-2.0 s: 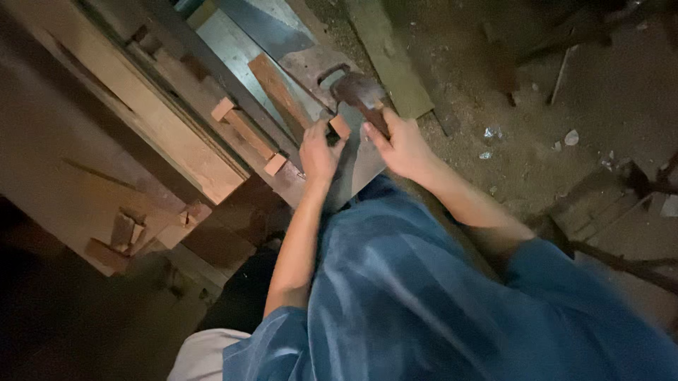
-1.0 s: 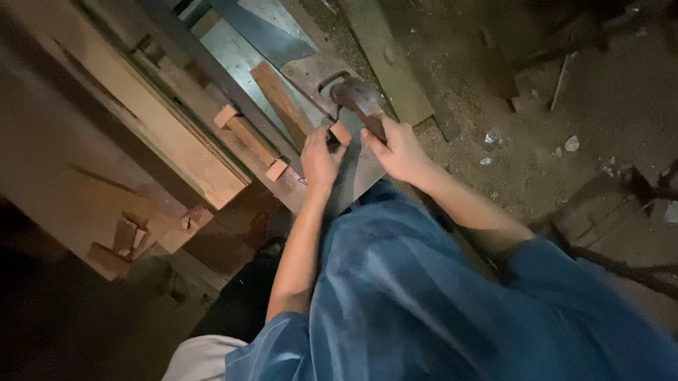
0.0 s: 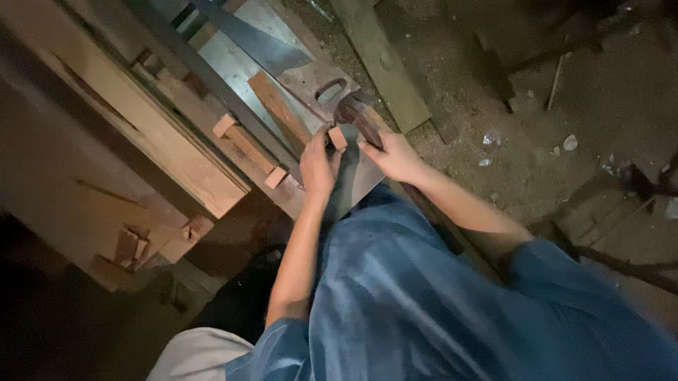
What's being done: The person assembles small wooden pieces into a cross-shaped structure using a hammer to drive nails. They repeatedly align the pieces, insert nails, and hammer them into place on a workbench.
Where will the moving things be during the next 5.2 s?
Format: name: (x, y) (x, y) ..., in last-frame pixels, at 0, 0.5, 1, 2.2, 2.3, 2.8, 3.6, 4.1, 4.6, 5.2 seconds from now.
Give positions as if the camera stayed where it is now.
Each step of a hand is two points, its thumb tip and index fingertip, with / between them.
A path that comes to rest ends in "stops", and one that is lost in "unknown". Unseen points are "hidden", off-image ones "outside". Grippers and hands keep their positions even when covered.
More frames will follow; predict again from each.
claw hammer: (357, 117) (365, 123) (369, 119) (355, 126) (358, 122) (366, 115) (315, 107) (300, 79) stops
short wooden block: (337, 139) (327, 126) (340, 148) (336, 140) (337, 136) (327, 132) (308, 142) (319, 124) (300, 118) (296, 110)
dark sandpaper strip: hidden hidden hidden hidden hidden hidden hidden (354, 116) (320, 129) (311, 128)
left hand: (343, 148)/(327, 123) (330, 132)/(315, 118) (328, 130)/(322, 119) (344, 146)/(330, 140) (344, 146)/(328, 139) (333, 136)/(320, 134) (286, 130)/(281, 121) (294, 135)/(296, 120) (295, 122)/(299, 111) (284, 116)/(282, 104)
right hand: (362, 144)/(373, 143) (364, 153)/(378, 153) (367, 151)/(379, 145) (368, 154)/(382, 152) (372, 152)/(383, 151) (373, 140)/(386, 144) (328, 141)/(335, 114) (347, 133)/(352, 127) (322, 158)/(318, 112) (317, 157)/(324, 122)

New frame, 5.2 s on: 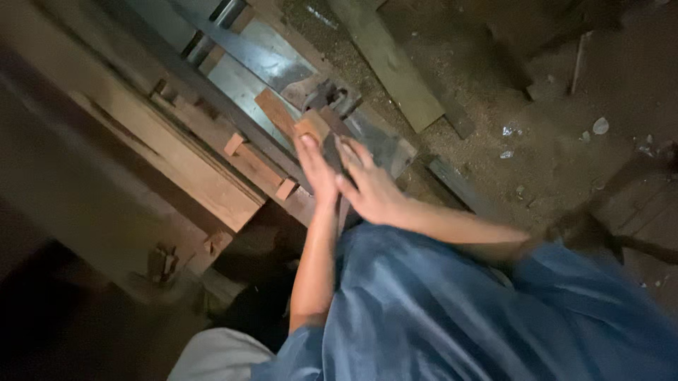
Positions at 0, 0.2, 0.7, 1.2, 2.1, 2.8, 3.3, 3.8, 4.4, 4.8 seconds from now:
short wooden block: (315, 133) (328, 141) (324, 142) (308, 148) (310, 162) (334, 158) (335, 153) (339, 143) (342, 137) (332, 138)
dark sandpaper strip: (332, 150) (340, 137) (338, 139) (331, 168) (334, 152) (347, 153) (358, 180) (359, 178) (353, 173) (354, 177)
L-shaped wooden assembly: (251, 161) (251, 161) (251, 161) (251, 161) (251, 161) (251, 161) (257, 163) (247, 161) (273, 141) (275, 142)
left hand: (304, 142)/(301, 129) (321, 146)/(319, 132) (321, 146)/(314, 129) (306, 152)/(301, 137) (304, 156)/(285, 147) (310, 163)/(307, 156) (276, 165)/(258, 165) (255, 172)/(247, 161) (274, 159)/(281, 147) (287, 157)/(281, 148)
right hand: (340, 178)/(343, 143) (344, 171)/(343, 140) (346, 165)/(346, 135) (337, 185)/(335, 149) (336, 158)/(337, 129) (338, 157)/(332, 149) (335, 156)/(333, 150) (344, 142)/(336, 136) (344, 137)/(346, 128) (335, 153)/(342, 131)

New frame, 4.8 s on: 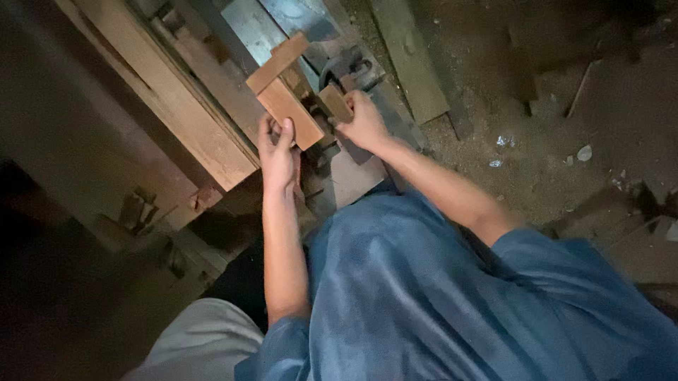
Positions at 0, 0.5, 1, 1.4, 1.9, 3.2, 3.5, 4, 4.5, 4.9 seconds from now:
L-shaped wooden assembly: (282, 95) (304, 90) (297, 95) (300, 95) (370, 69) (395, 61) (385, 68) (395, 57) (391, 64) (365, 100)
short wooden block: (298, 175) (304, 176) (309, 176) (281, 154) (336, 117) (320, 134) (325, 132) (334, 118) (343, 133) (322, 124)
left hand: (286, 119)/(280, 108) (307, 121)/(295, 104) (312, 163)/(282, 140) (287, 158)/(269, 133) (337, 143)/(317, 108) (296, 118)/(328, 113) (299, 118)/(325, 112) (299, 123)/(315, 115) (344, 140)/(331, 129) (343, 141)/(314, 135)
right hand: (336, 123)/(347, 101) (323, 133)/(321, 122) (320, 134)/(322, 115) (325, 135)/(321, 121) (393, 103)/(370, 107) (382, 108)/(363, 105) (379, 112)/(362, 109) (379, 105)/(372, 92) (382, 101)/(369, 97) (366, 107)/(354, 115)

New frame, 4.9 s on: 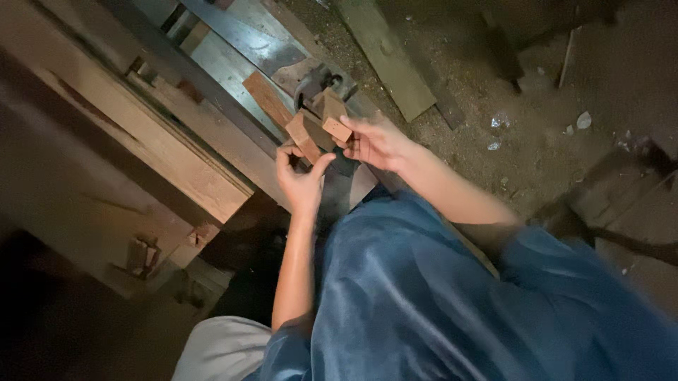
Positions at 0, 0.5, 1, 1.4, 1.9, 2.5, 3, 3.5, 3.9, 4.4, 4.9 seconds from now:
L-shaped wooden assembly: (334, 113) (329, 96) (317, 100) (317, 105) (310, 108) (309, 118) (295, 109) (280, 116) (293, 115) (303, 124) (283, 145)
short wooden block: (304, 140) (288, 155) (272, 159) (252, 113) (242, 102) stops
left hand: (330, 152)/(301, 151) (304, 145)/(280, 136) (291, 142)/(261, 151) (280, 96)/(243, 95) (288, 109)/(282, 97) (295, 115)/(286, 99) (297, 130)/(290, 122) (288, 140)/(276, 131) (298, 141)/(285, 131) (306, 149)/(297, 142) (289, 167)/(278, 160)
right hand: (347, 117)/(338, 126) (337, 146)/(332, 120) (331, 146)/(328, 116) (334, 144)/(338, 111) (333, 150)/(329, 120) (334, 157)/(321, 137) (326, 149)/(321, 114) (322, 139)/(314, 117) (319, 141)/(315, 118) (322, 148)/(313, 125) (306, 169)/(292, 145)

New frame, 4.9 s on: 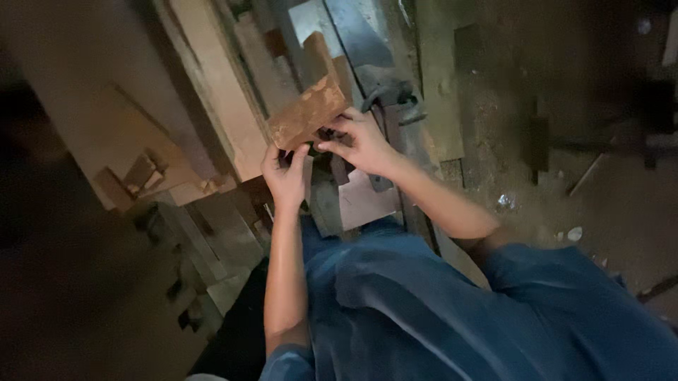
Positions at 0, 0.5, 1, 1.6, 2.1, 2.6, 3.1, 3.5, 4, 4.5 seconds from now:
L-shaped wooden assembly: (308, 117) (285, 163) (370, 206) (347, 194) (332, 161) (310, 132) (286, 146) stops
long wooden slat assembly: (156, 143) (156, 143) (156, 143) (240, 172) (242, 144) (276, 136) (276, 130) (292, 126) (281, 126) (250, 125)
left hand: (304, 142)/(296, 132) (271, 172)/(268, 162) (310, 174)/(287, 170) (273, 178)/(257, 181) (280, 161)/(254, 164) (309, 171)/(278, 175) (312, 171)/(283, 172) (220, 165)/(222, 162) (227, 171)/(214, 158) (228, 181)/(224, 175)
right hand: (320, 148)/(316, 121) (316, 165)/(316, 143) (368, 169)/(364, 150) (358, 162)/(357, 141) (353, 153)/(360, 129) (329, 135)/(333, 121) (308, 152)/(309, 145) (309, 146)/(307, 136) (311, 139)/(310, 132) (275, 134)/(285, 125)

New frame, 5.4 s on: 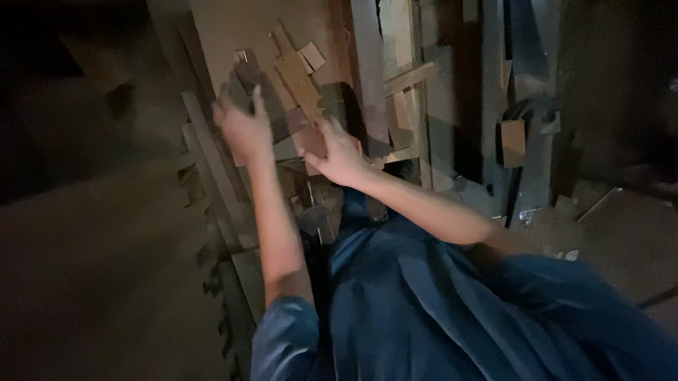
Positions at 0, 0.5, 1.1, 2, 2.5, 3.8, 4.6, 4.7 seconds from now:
L-shaped wooden assembly: (405, 101) (405, 101) (405, 101) (405, 101) (405, 101) (317, 57) (383, 60) (384, 68)
long wooden slat assembly: (300, 85) (287, 78) stops
small nail box: (247, 70) (245, 79) (295, 132) (264, 106) hidden (176, 25) stops
left hand: (258, 91)/(220, 91) (252, 75)/(241, 72) (311, 131)/(308, 125) (272, 111)/(265, 106) (280, 96)/(270, 86) (338, 121)/(323, 88) (349, 127)/(345, 87) (353, 129)/(346, 86)
right hand: (302, 152)/(315, 114) (316, 135)/(322, 106) (324, 121)/(317, 117) (334, 107)/(333, 89) (307, 129)/(308, 116) (357, 97)/(352, 86) (371, 95)/(387, 64) (373, 100)/(375, 74)

